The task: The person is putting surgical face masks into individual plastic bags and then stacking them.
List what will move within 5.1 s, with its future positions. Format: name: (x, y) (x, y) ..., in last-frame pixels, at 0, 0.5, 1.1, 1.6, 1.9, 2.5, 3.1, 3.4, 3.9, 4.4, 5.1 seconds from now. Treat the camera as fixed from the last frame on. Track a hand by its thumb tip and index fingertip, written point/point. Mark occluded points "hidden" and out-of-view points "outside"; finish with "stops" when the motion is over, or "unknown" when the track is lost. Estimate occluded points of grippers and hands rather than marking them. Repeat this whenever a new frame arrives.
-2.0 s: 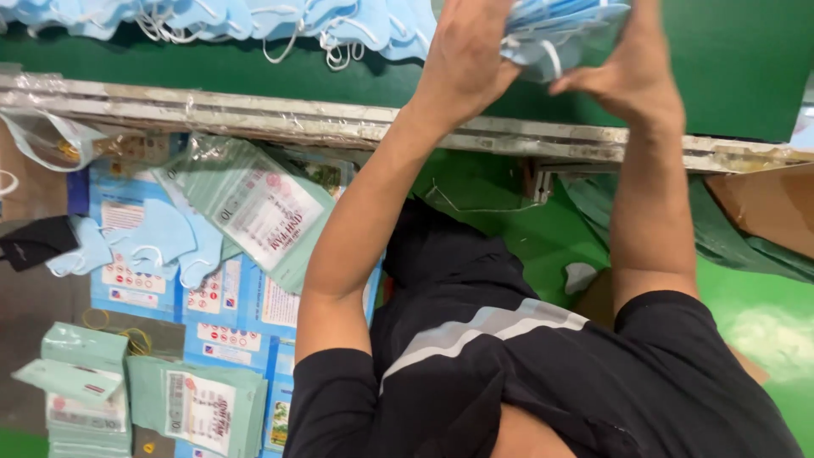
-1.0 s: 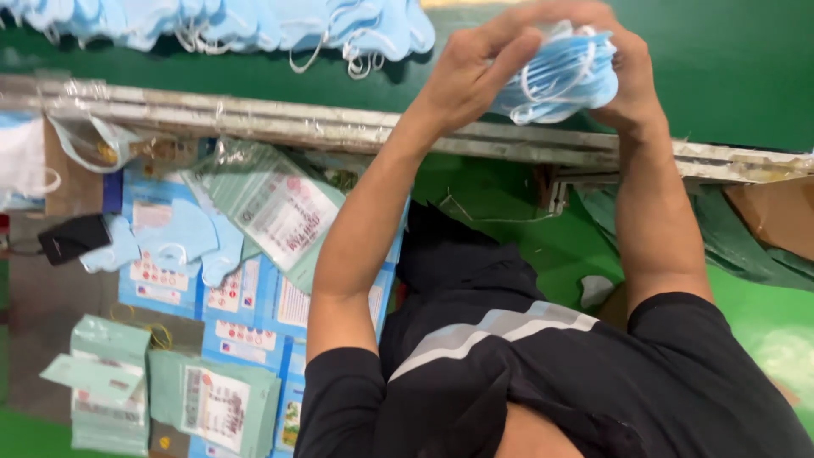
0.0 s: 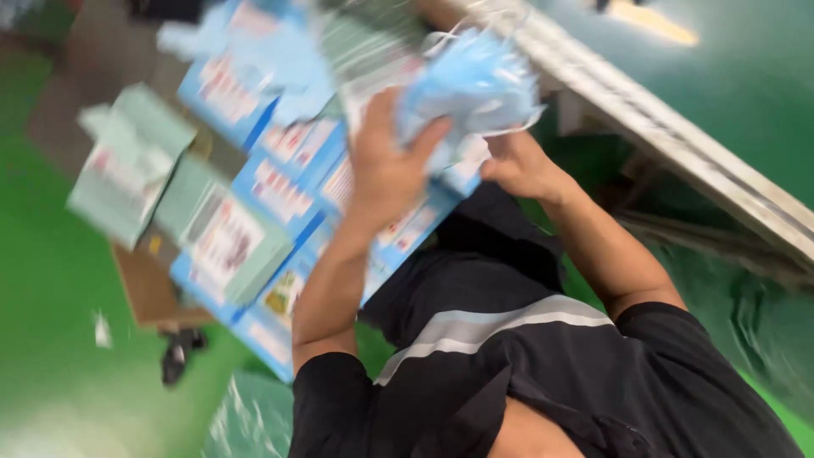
stack of blue face masks: (468, 89) (289, 168) (316, 211) (294, 178) (351, 155) (353, 180) (373, 133) (367, 121) hidden hidden hidden
green printed plastic bag: (375, 64) (375, 64) (375, 64) (375, 64) (352, 109) (318, 120) (340, 66) (356, 101) (356, 201) (352, 211) (357, 205)
left hand: (441, 132)/(427, 94) (263, 212)/(236, 201) (308, 230)/(274, 214) (275, 205)/(267, 185) (316, 183)/(319, 162) (319, 186)/(326, 177) (339, 167)/(350, 157) (303, 177)/(310, 154) (322, 218)/(306, 207) (316, 225)/(302, 218) (310, 218)/(301, 211)
right hand: (492, 164)/(477, 97) (298, 195)/(306, 179) (326, 223)/(291, 197) (385, 128)/(381, 130) (346, 163)/(339, 152) (335, 177)/(333, 153) (346, 146)/(346, 121) (354, 183)/(351, 161) (339, 201)/(328, 180) (334, 215)/(334, 202) (342, 210)/(332, 200)

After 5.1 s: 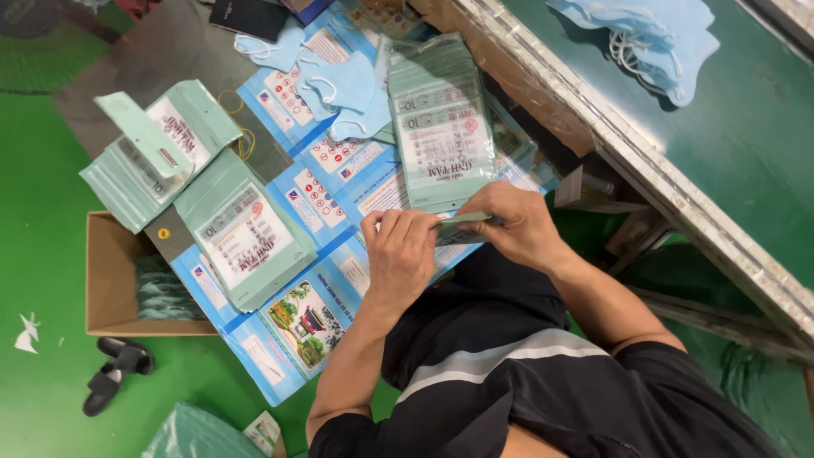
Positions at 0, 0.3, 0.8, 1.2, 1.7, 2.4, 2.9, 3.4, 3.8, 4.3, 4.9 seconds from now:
green printed plastic bag: (455, 229) (501, 225) outside outside outside hidden hidden hidden hidden hidden hidden
stack of blue face masks: hidden hidden (649, 78) (673, 113) (689, 99) (727, 176) (472, 151) (399, 172) (393, 174) (386, 187) (443, 200)
left hand: (436, 227)/(435, 218) (480, 208)/(478, 203) (620, 82)/(625, 22) (625, 156)/(672, 68) (660, 99)/(672, 61) (684, 191)/(713, 144) (444, 150)/(466, 144) (368, 184)/(390, 176) (380, 192)/(393, 176) (363, 198)/(373, 184) (423, 206)/(425, 197)
right hand: (465, 225)/(464, 213) (531, 213)/(533, 201) unknown

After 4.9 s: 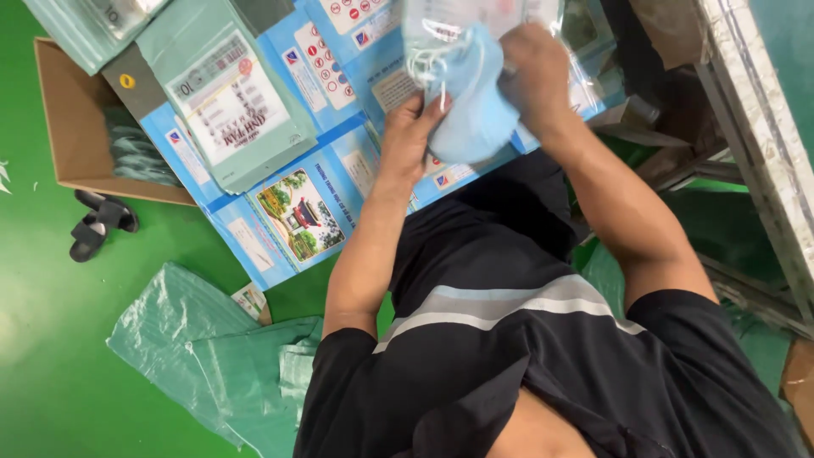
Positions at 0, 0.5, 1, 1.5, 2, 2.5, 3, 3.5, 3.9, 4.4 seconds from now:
stack of blue face masks: (471, 95) (462, 103) (486, 119) (495, 53) hidden hidden hidden hidden hidden hidden
green printed plastic bag: (483, 25) (484, 20) (505, 28) (496, 42) (504, 159) (498, 175) (506, 178) (516, 172) (541, 157) (552, 158)
left hand: (445, 101)/(448, 88) (441, 96)/(436, 79) (458, 107)/(444, 82) (425, 103)/(445, 92) (478, 160)/(469, 140) (485, 177)/(480, 160) (492, 171)/(490, 164) (497, 165)/(497, 156) (489, 156)/(492, 148) (473, 158)/(473, 148)
right hand: (486, 69)/(489, 55) (492, 89)/(491, 84) (507, 90)/(513, 44) (473, 118)/(471, 97) (512, 138)/(536, 104) (514, 166)/(517, 149) (509, 172)/(517, 160) (525, 160)/(532, 151) (574, 142)/(583, 136) (592, 150)/(608, 127)

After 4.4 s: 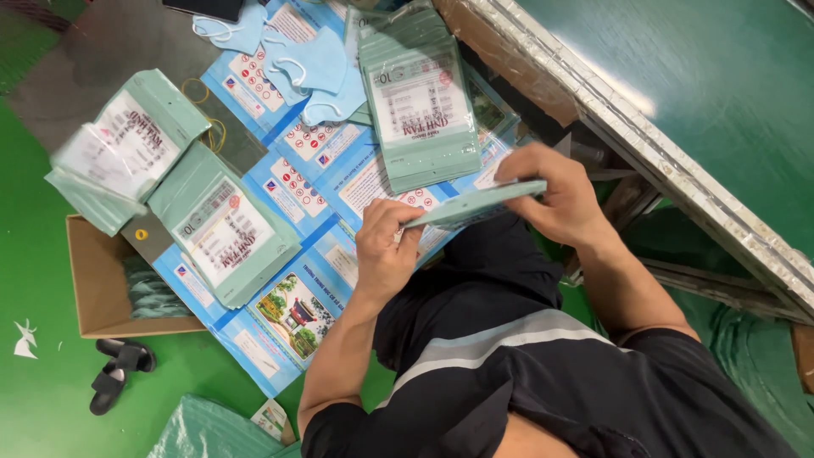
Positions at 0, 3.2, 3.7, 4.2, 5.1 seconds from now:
stack of blue face masks: hidden hidden (358, 161) (343, 189) (318, 156)

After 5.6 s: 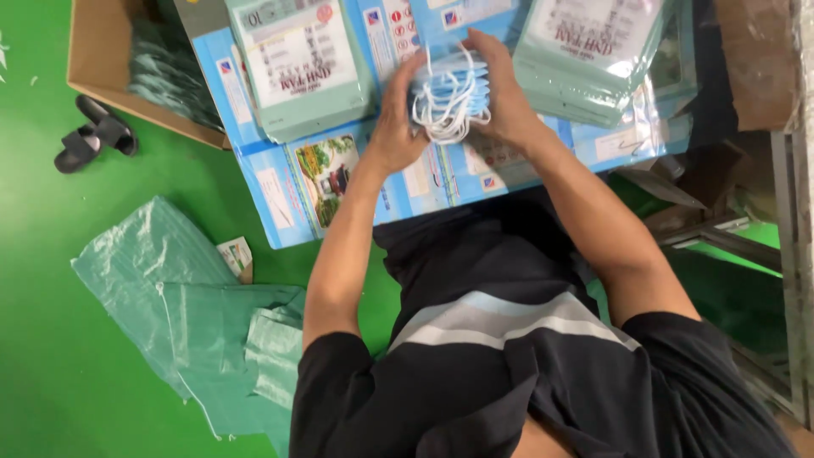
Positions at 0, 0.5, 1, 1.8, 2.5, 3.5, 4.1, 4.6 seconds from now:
stack of blue face masks: (450, 94) (425, 67) (472, 58) (518, 82) (519, 126) (577, 51) hidden hidden
green printed plastic bag: (591, 36) (565, 36) (574, 36) (600, 31) (567, 44) (607, 32) (588, 163) (578, 178)
left hand: (454, 127)/(412, 55) (402, 77)/(404, 66) (428, 54)/(462, 48) (479, 75)/(497, 80) (495, 101)/(484, 88) (490, 82)/(512, 77) (550, 154)/(556, 127) (548, 161)/(549, 145)
right hand: (446, 117)/(469, 33) (558, 89)/(559, 74) (563, 89)/(563, 82) (540, 84)/(544, 69) (546, 101)/(551, 99) (532, 111)/(538, 86) (584, 138)/(605, 116) (569, 160)/(577, 150)

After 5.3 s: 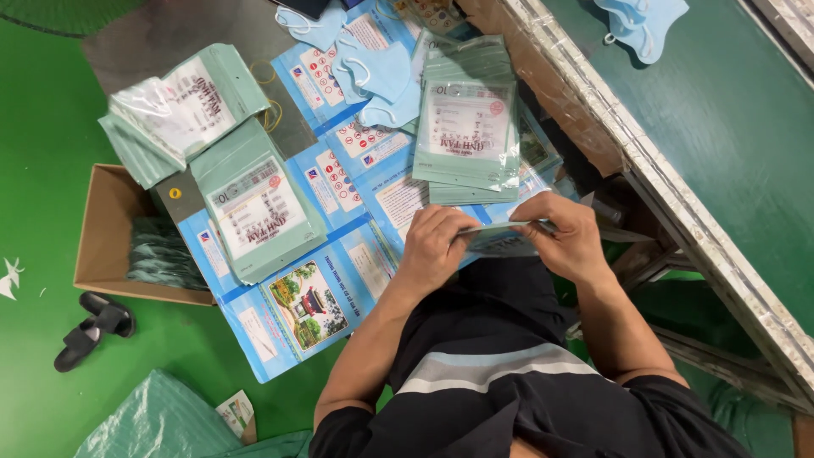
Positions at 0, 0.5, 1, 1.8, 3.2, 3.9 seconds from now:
stack of blue face masks: hidden (661, 264) outside outside hidden hidden
green printed plastic bag: (496, 235) (691, 255) outside outside hidden hidden
stack of blue face masks: hidden hidden (621, 39) (690, 63) (376, 183) (387, 212)
left hand: (471, 232)/(471, 225) (568, 189)/(569, 150) (628, 65)/(607, 31) (674, 69)/(676, 38) (432, 125)/(419, 104) (394, 234)/(346, 198)
right hand: (516, 224)/(521, 218) (781, 265)/(774, 258) outside unknown

